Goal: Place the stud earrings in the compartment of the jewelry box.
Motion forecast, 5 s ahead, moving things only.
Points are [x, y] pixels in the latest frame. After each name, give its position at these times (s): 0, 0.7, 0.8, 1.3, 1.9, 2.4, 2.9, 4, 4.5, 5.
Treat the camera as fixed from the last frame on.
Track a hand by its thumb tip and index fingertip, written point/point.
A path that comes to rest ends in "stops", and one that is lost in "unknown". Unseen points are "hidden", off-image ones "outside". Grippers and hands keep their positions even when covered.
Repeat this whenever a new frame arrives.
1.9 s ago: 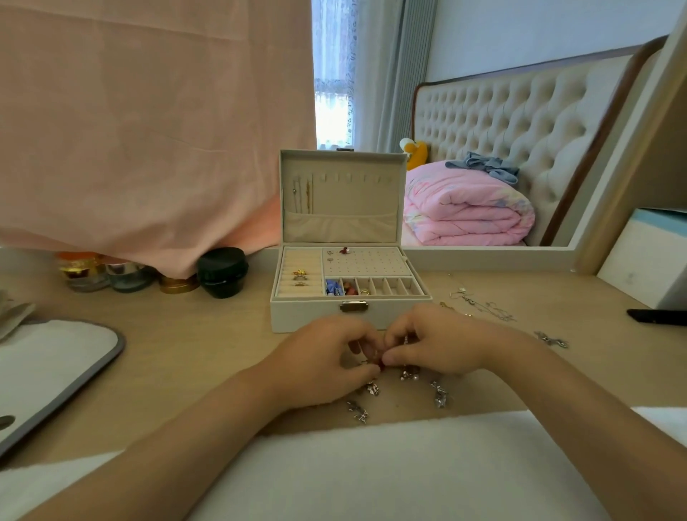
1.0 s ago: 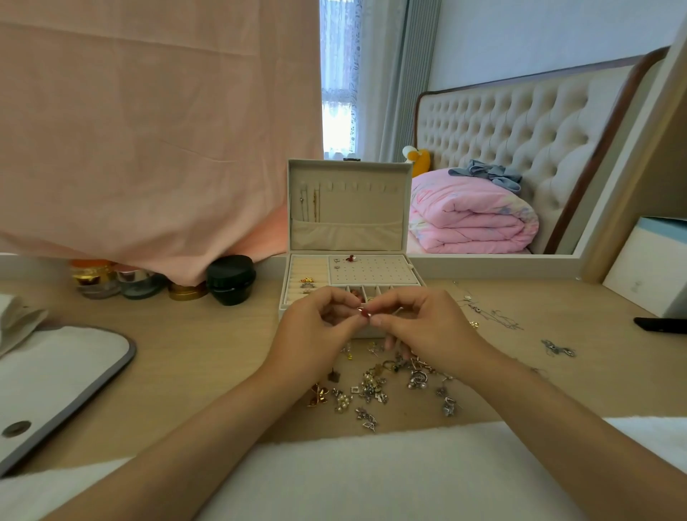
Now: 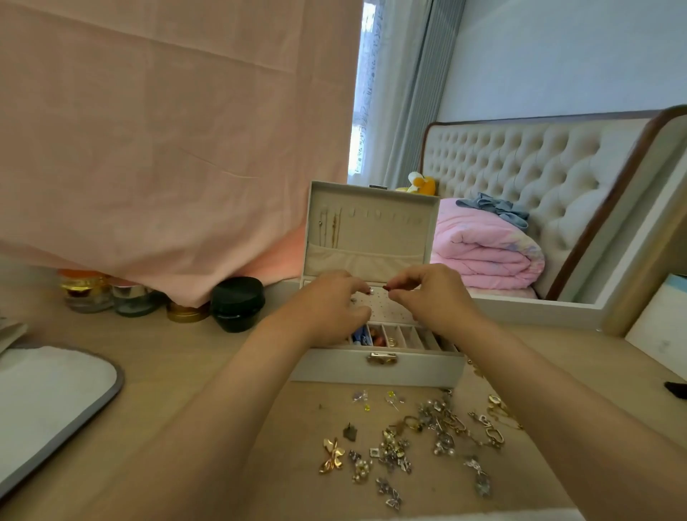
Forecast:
gold ring with green stone: [412, 424] [412, 424] [412, 424] [412, 424] [412, 424] hidden hidden [333, 296] [321, 309] [321, 308]
left hand: [370, 306]/[372, 283] [372, 315]/[362, 289] [372, 315]/[362, 290] [375, 313]/[366, 285] [410, 384]/[403, 377] [407, 422]/[406, 396] [393, 381]/[392, 365] [311, 320]/[304, 294] [312, 318]/[300, 289] [312, 317]/[301, 288]
right hand: [389, 290]/[385, 284] [383, 290]/[375, 292] [384, 291]/[376, 293] [388, 295]/[381, 287] [420, 409]/[407, 400] [404, 408]/[400, 408] [387, 359]/[386, 362] [335, 290]/[334, 284] [323, 300]/[317, 300] [334, 300]/[322, 296]

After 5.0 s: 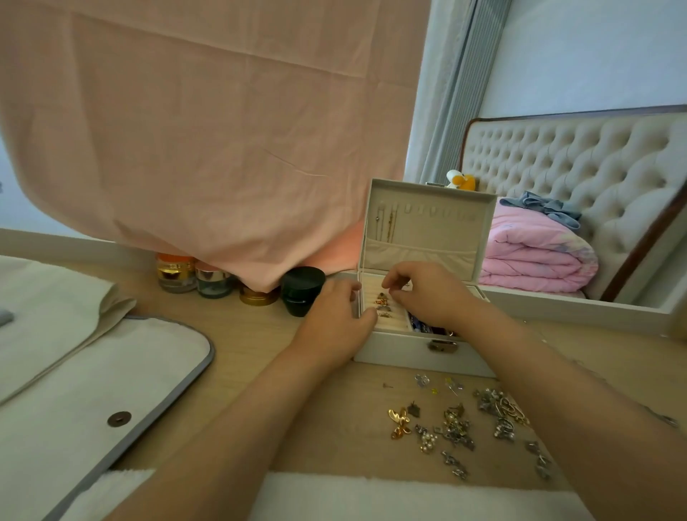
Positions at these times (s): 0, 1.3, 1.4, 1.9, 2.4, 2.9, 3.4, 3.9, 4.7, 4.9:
gold bow ring: [399, 422] [420, 358] [423, 351] [423, 326] [404, 303] [389, 274] [378, 284] [379, 286] stops
left hand: [375, 304]/[363, 278] [417, 372]/[419, 347] [420, 354]/[418, 342] [423, 321]/[424, 316] [399, 295]/[394, 296] [370, 293]/[362, 276] [380, 305]/[362, 273] [380, 306]/[362, 272] [407, 314]/[411, 317] [425, 358]/[426, 359]
right hand: [393, 290]/[382, 287] [417, 357]/[419, 342] [419, 344]/[426, 333] [426, 323]/[424, 328] [400, 309]/[396, 295] [392, 269]/[391, 270] [385, 278]/[384, 282] [381, 275]/[381, 283] [423, 320]/[411, 325] [440, 380]/[429, 380]

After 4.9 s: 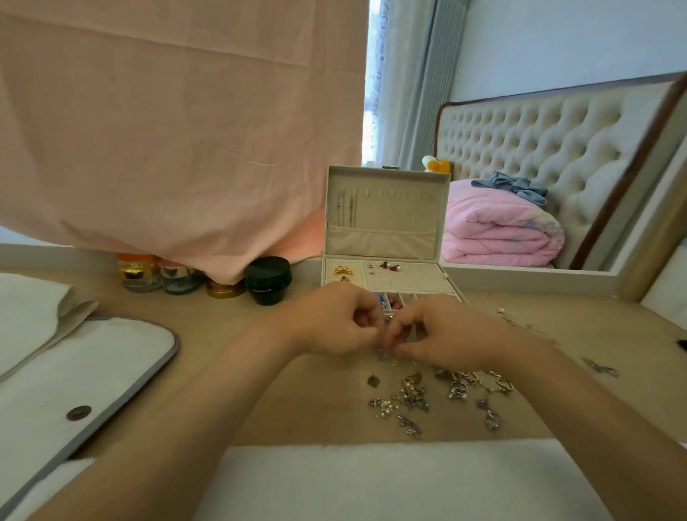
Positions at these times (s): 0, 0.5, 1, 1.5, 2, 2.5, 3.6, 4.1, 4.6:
square bronze stud earring: [374, 380] [375, 380] [386, 343] [383, 281] [377, 244] [371, 251] [383, 238] [395, 236] [388, 267]
square bronze stud earring: [414, 378] [415, 379] [403, 337] [406, 294] [398, 264] [379, 267] [381, 273] stops
left hand: [381, 332]/[382, 332] [379, 381]/[381, 376] [392, 345]/[384, 344] [383, 278]/[388, 290] [376, 245]/[381, 240] [370, 249]/[372, 244] [384, 241]/[382, 237] [391, 232]/[397, 232] [385, 276]/[388, 270]
right hand: [395, 351]/[383, 351] [414, 380]/[410, 373] [406, 340]/[399, 335] [408, 298]/[404, 293] [399, 260]/[398, 260] [379, 263]/[380, 262] [385, 240]/[384, 229] [398, 235]/[397, 228] [389, 264]/[388, 264]

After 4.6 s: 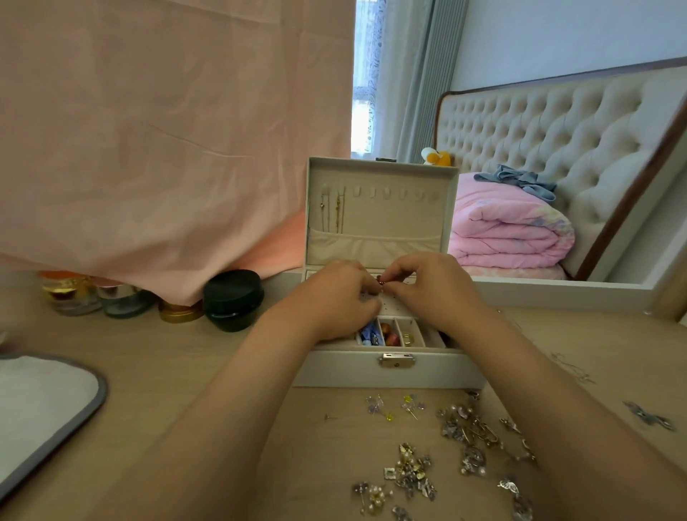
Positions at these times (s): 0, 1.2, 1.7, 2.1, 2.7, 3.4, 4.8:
square bronze stud earring: [381, 285] [380, 297] [384, 299] stops
crystal earring with yellow bead: [377, 406] [377, 406] [377, 406] [377, 406] [377, 406] [378, 418] [368, 339]
crystal earring with yellow bead: [412, 404] [412, 404] [412, 404] [412, 404] [412, 404] [395, 416] [402, 347]
left hand: [378, 297]/[382, 287] [374, 294]/[380, 283] [403, 278]/[400, 280] [383, 389]/[391, 386] [380, 414]/[390, 399] [381, 419]/[392, 404] [366, 333]/[378, 334]
right hand: [383, 281]/[381, 280] [387, 292]/[379, 293] [407, 300]/[400, 297] [414, 393]/[394, 386] [404, 407]/[387, 397] [397, 418]/[395, 415] [411, 340]/[413, 340]

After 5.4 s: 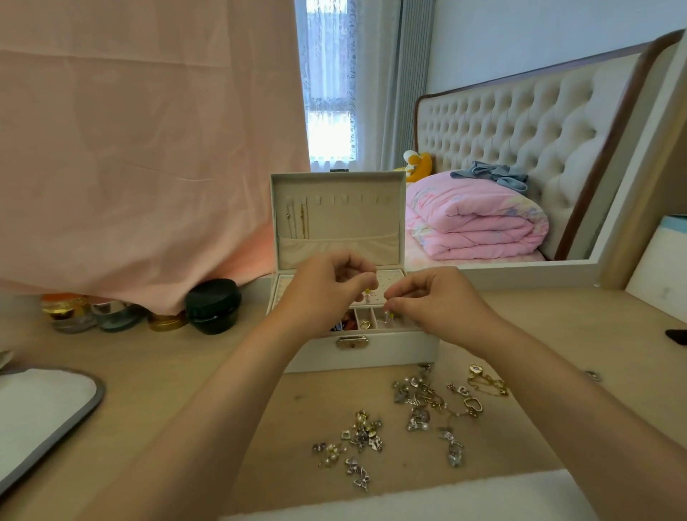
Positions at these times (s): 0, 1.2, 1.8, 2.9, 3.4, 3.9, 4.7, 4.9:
tiny thin stud earring: [299, 396] [299, 396] [299, 396] [299, 396] [307, 395] [315, 350] [399, 262] [406, 257]
left hand: [373, 276]/[375, 273] [369, 305]/[369, 291] [379, 325]/[377, 302] [295, 398]/[298, 386] [308, 398]/[313, 389] [312, 353]/[311, 361] [398, 256]/[400, 269] [402, 254]/[409, 266]
right hand: [386, 304]/[386, 299] [386, 302]/[383, 296] [380, 312]/[375, 315] [291, 388]/[296, 386] [303, 399]/[307, 402] [312, 362]/[309, 348] [403, 270]/[402, 262] [410, 264]/[409, 259]

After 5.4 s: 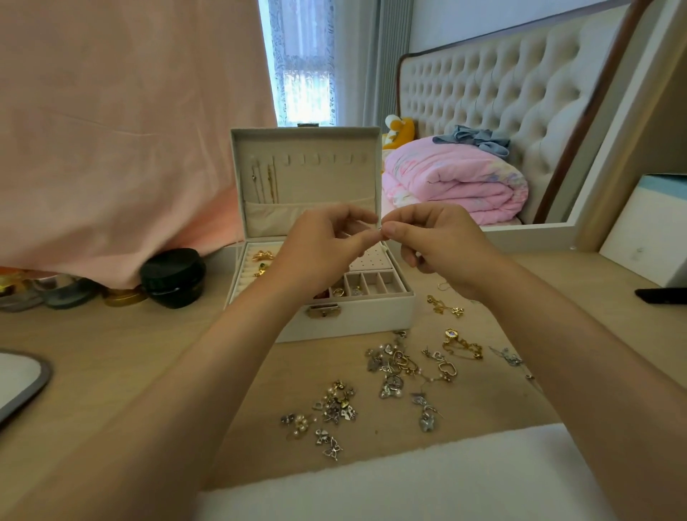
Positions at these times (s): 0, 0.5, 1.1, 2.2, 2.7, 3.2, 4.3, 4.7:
tiny thin stud earring: [381, 228] [378, 229] [380, 254] hidden hidden hidden hidden hidden
left hand: [381, 231]/[379, 222] [378, 229]/[380, 236] [378, 277]/[366, 259] [397, 266]/[391, 262] [384, 385]/[378, 370] [370, 389]/[368, 380] [382, 363]/[380, 367] [381, 379]/[382, 369]
right hand: [383, 229]/[382, 227] [380, 232]/[380, 227] [380, 250]/[377, 252] [393, 272]/[393, 276] [399, 392]/[383, 380] [404, 370]/[397, 363] [405, 361]/[385, 365] [393, 399]/[387, 383]

